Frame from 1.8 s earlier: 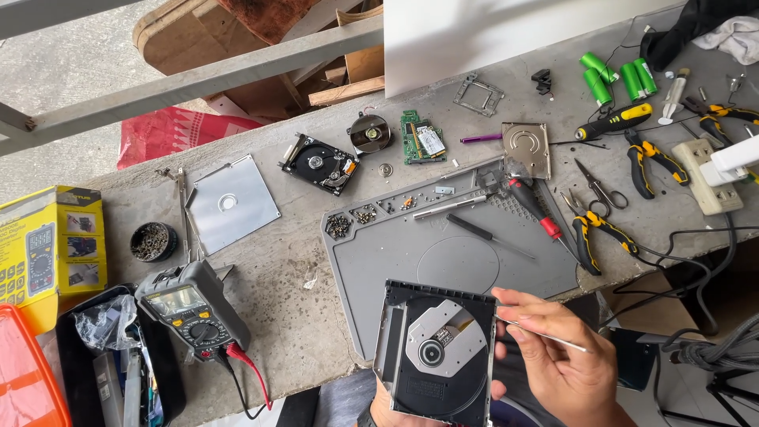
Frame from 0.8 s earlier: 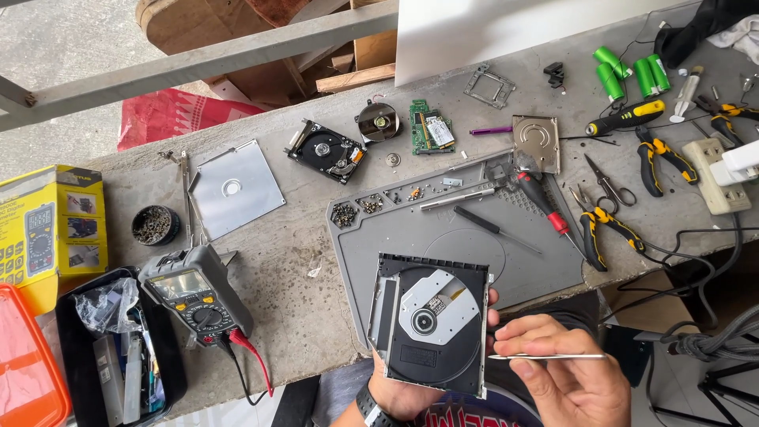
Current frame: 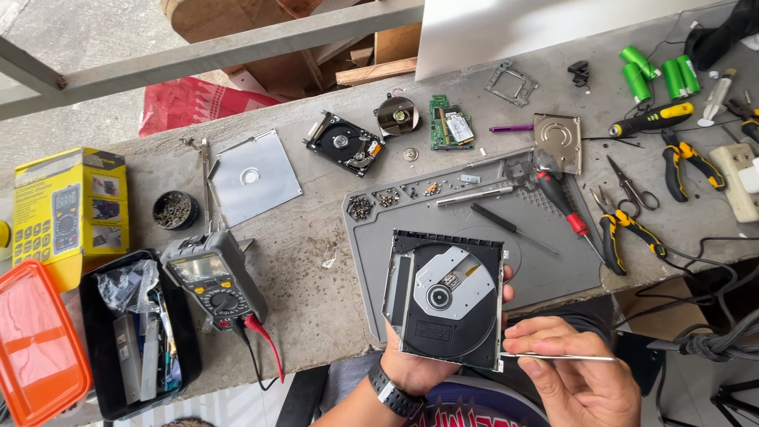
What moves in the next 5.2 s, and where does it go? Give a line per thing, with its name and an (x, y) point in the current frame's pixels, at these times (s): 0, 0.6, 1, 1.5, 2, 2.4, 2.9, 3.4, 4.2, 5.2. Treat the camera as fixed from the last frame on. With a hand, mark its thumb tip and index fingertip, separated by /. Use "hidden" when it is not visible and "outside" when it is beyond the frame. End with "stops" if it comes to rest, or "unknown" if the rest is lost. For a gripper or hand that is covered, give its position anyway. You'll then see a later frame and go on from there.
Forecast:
black slim optical disc drive: (446, 299) (446, 287) (450, 289) (441, 285) (439, 284) (448, 292) (480, 335) (482, 338) (496, 344) (498, 348)
thin metal tweezers: (557, 357) (515, 378) (483, 366) (478, 379) (501, 371) (514, 368) (549, 307) (559, 292) (541, 279) (558, 299)
left hand: (427, 262)/(495, 260) (410, 258)/(479, 248) (410, 259)/(482, 258) (397, 268)/(467, 254) (394, 264)/(468, 232) (400, 269)/(479, 244) (448, 285)/(502, 270) (456, 295)/(498, 308) (470, 301)/(516, 310) (466, 303)/(502, 285)
right hand: (528, 359)/(535, 349) (482, 372)/(487, 364) (458, 365)/(461, 356) (457, 370)/(465, 368) (471, 367)/(481, 361) (479, 361)/(491, 356) (514, 306)/(525, 297) (525, 293)/(537, 287) (515, 281)/(514, 273) (536, 307)/(536, 293)

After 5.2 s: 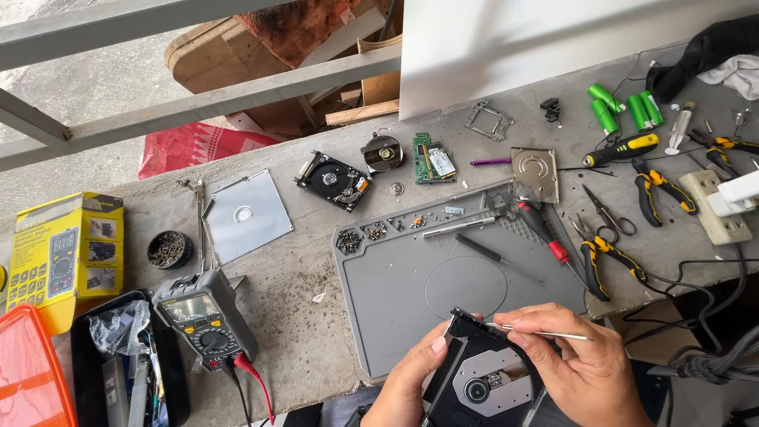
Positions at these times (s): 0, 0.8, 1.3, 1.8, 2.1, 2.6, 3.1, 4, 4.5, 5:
thin metal tweezers: (536, 331) (502, 355) (497, 346) (491, 338) (505, 338) (513, 336) (522, 338) (503, 339) stops
left hand: (448, 337)/(484, 318) (441, 329)/(461, 321) (440, 326)/(461, 333) (449, 330)/(469, 330) (456, 336)/(475, 336) (474, 345)/(475, 325) (474, 343)/(481, 345) (468, 348)/(481, 338) (471, 351)/(482, 351) (468, 350)/(483, 344)
right hand: (516, 339)/(515, 325) (483, 355)/(483, 346) (476, 349)/(475, 338) (478, 341)/(476, 333) (485, 337)/(487, 329) (495, 339)/(500, 328) (501, 345)/(507, 332) (485, 341)/(486, 329) stops

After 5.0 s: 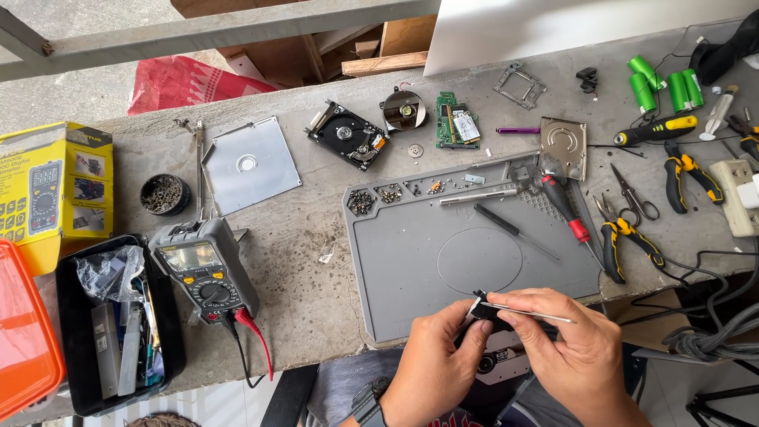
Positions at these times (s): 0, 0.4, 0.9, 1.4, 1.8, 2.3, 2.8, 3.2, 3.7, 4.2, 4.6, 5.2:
thin metal tweezers: (527, 312) (526, 309) (526, 306) (546, 321) (538, 330) (529, 318) (530, 327) (524, 314) (519, 314) (532, 325) (532, 322) (519, 321)
right hand: (506, 315)/(506, 302) (509, 313)/(506, 301) (513, 311)/(504, 301) (523, 324)/(524, 312) (517, 326)/(519, 319) (513, 317)/(511, 311) (506, 320)/(511, 311) (511, 311)/(506, 305) (504, 313)/(502, 306) (510, 320)/(513, 311) (514, 321)/(513, 313) (508, 319)/(500, 316)

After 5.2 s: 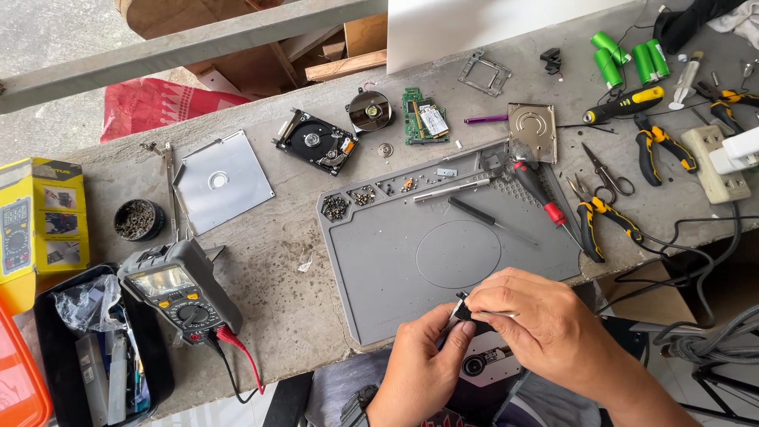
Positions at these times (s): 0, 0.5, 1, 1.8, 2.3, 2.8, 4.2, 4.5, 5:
black slim optical disc drive: (480, 361) (477, 359) (477, 360) (475, 360) (464, 356) (457, 348) (460, 342) (461, 345) (458, 349)
thin metal tweezers: (493, 313) (498, 323) (488, 306) (552, 288) (597, 344) (573, 344) (535, 317) (533, 316) (539, 324)
left hand: (471, 324)/(482, 326) (461, 317)/(464, 336) (459, 315)/(466, 334) (448, 316)/(465, 320) (424, 311)/(445, 310) (415, 306)/(434, 302) (421, 304)/(445, 301) (421, 302)/(447, 304) (418, 303)/(441, 312)
right hand: (482, 312)/(474, 310) (478, 316)/(470, 310) (475, 307)/(468, 302) (528, 299)/(524, 288) (579, 347)/(582, 330) (546, 339)/(544, 329) (525, 323)/(519, 320) (522, 325)/(519, 325) (525, 331)/(525, 330)

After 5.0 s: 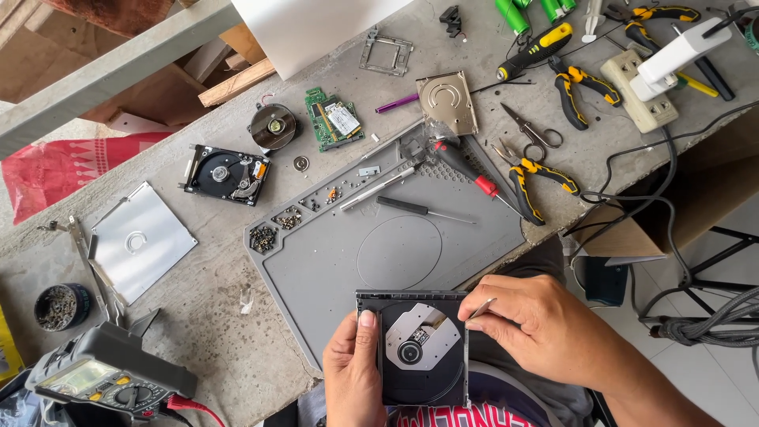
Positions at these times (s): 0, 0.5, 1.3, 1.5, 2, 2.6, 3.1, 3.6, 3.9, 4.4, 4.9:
black slim optical disc drive: (415, 349) (407, 345) (405, 334) (400, 329) (406, 331) (391, 325) (393, 323) (395, 322) (391, 312) (380, 303) (385, 299)
thin metal tweezers: (480, 310) (507, 338) (510, 334) (502, 355) (477, 359) (488, 349) (492, 353) (493, 356) (490, 338) (481, 349) (453, 333)
left hand: (366, 312)/(393, 315) (353, 307)/(379, 317) (352, 304)/(367, 333) (347, 302)/(364, 331) (356, 302)/(378, 325) (338, 289)/(364, 307) (341, 285)/(364, 295) (343, 282)/(368, 285) (335, 281)/(356, 306) (325, 276)/(340, 309) (334, 271)/(357, 283)
right hand: (469, 320)/(467, 319) (480, 337)/(476, 328) (489, 336)/(482, 328) (485, 357)/(475, 347) (466, 359)/(459, 355) (468, 355)/(460, 348) (471, 360)/(463, 353) (469, 362)/(460, 354) (470, 343)/(462, 334) (460, 349)/(453, 341) (443, 338)/(440, 337)

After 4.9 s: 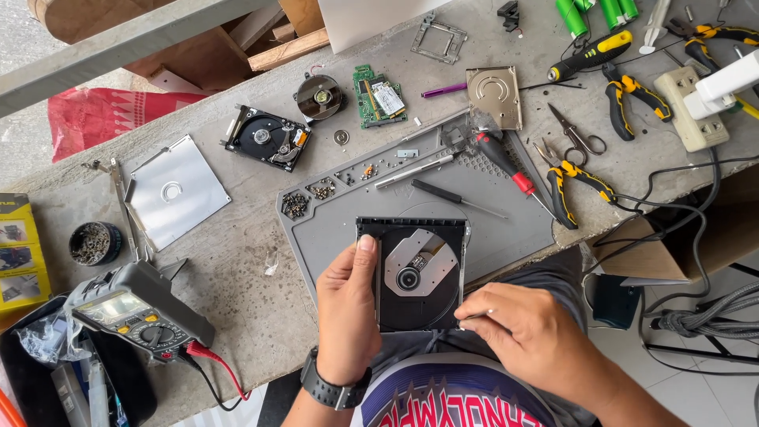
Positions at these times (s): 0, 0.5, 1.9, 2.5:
black slim optical disc drive: (413, 275) (404, 271) (408, 261) (400, 253)
thin metal tweezers: (477, 317) (505, 322) (510, 309) (502, 303)
left hand: (366, 240)/(386, 256) (354, 232)/(371, 235) (363, 222)/(377, 221) (352, 213)/(371, 214)
right hand: (466, 320)/(463, 318) (481, 331)/(472, 323) (489, 319)/(484, 312) (479, 312)/(475, 306)

